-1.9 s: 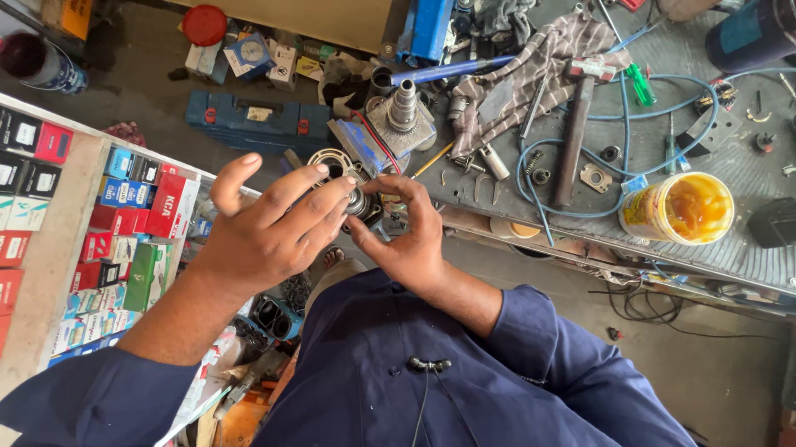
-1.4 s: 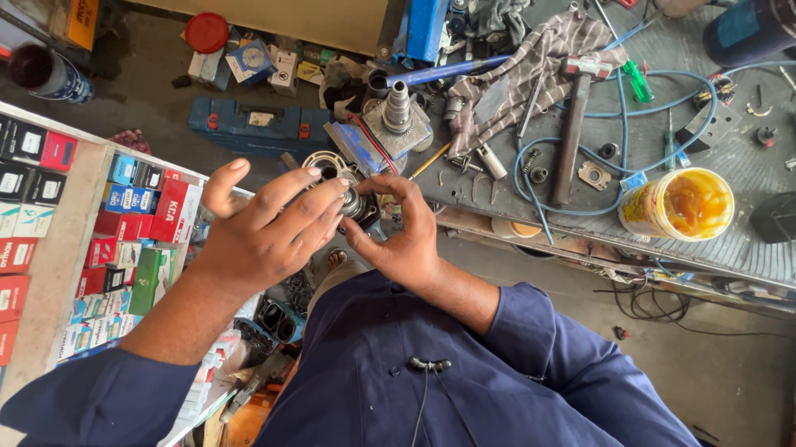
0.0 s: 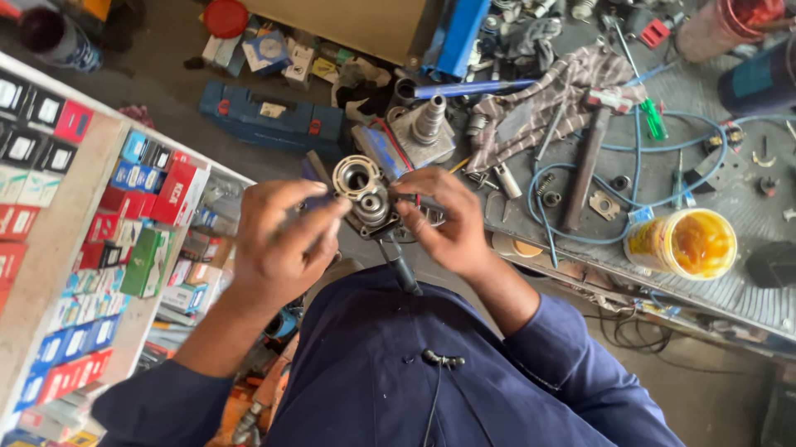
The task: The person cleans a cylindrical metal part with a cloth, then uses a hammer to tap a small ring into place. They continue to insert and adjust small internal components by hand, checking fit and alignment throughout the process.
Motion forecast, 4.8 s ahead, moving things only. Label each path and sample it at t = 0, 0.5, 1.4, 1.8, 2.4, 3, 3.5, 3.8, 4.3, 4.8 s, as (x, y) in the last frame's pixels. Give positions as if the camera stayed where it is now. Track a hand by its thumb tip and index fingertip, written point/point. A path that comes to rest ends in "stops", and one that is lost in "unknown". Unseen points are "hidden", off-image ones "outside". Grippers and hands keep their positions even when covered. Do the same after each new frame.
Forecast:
small metal gear shaft with bearing: (369, 205) (371, 204) (378, 200) (380, 202) (381, 198) (376, 203) (380, 203) (381, 204) (379, 203) (388, 225)
left hand: (329, 218)/(337, 197) (353, 214)/(342, 192) (352, 222)/(345, 207) (346, 222)/(360, 207) (352, 224)/(353, 218) (357, 223)/(351, 211) (365, 223)/(354, 214) (360, 221)/(355, 217) (359, 217)/(355, 214) (378, 235)/(364, 222)
right hand: (400, 208)/(397, 190) (390, 217)/(370, 205) (394, 198)/(375, 201) (400, 201)/(386, 201) (395, 199)/(394, 199) (393, 210)/(383, 203) (380, 210)/(386, 203) (385, 207)/(379, 212) (384, 209)/(380, 207) (386, 245)/(388, 221)

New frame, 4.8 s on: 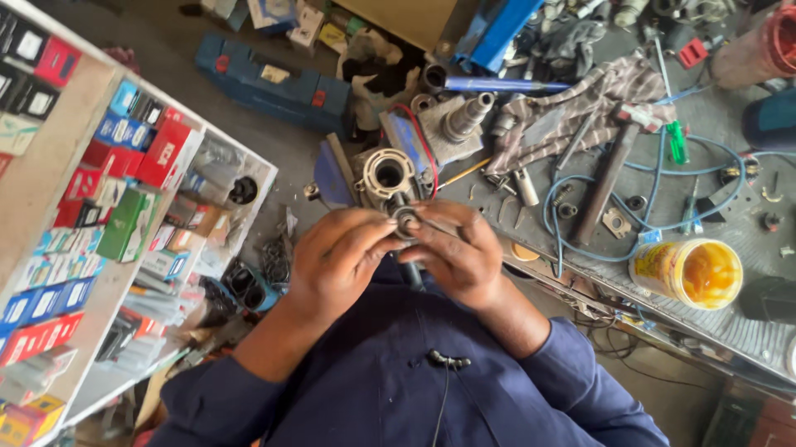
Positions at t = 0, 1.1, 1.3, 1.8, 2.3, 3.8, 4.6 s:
small metal gear shaft with bearing: (408, 223) (616, 112) (606, 118) stops
left hand: (401, 235)/(391, 221) (413, 219)/(405, 213) (410, 222)/(399, 215) (371, 220)/(367, 209) (296, 170)/(283, 164) (306, 199)/(320, 185) (342, 212)/(332, 125)
right hand: (404, 244)/(413, 221) (579, 125)/(600, 93) (493, 177)/(509, 151) (469, 216)/(478, 205) (417, 221)/(430, 225) (435, 273)/(419, 225) (513, 203)/(540, 182)

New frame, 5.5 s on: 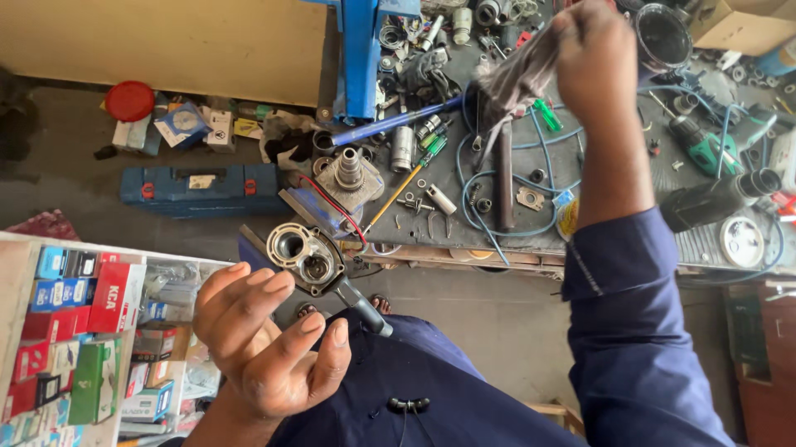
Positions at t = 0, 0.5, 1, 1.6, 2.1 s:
gray-brown striped cloth: (520, 75) (547, 67) (587, 56) (541, 347) (549, 302)
left hand: (341, 323)/(312, 319) (374, 311)/(364, 300) (433, 290)/(435, 246) (554, 323)/(554, 342) (550, 346)/(563, 297)

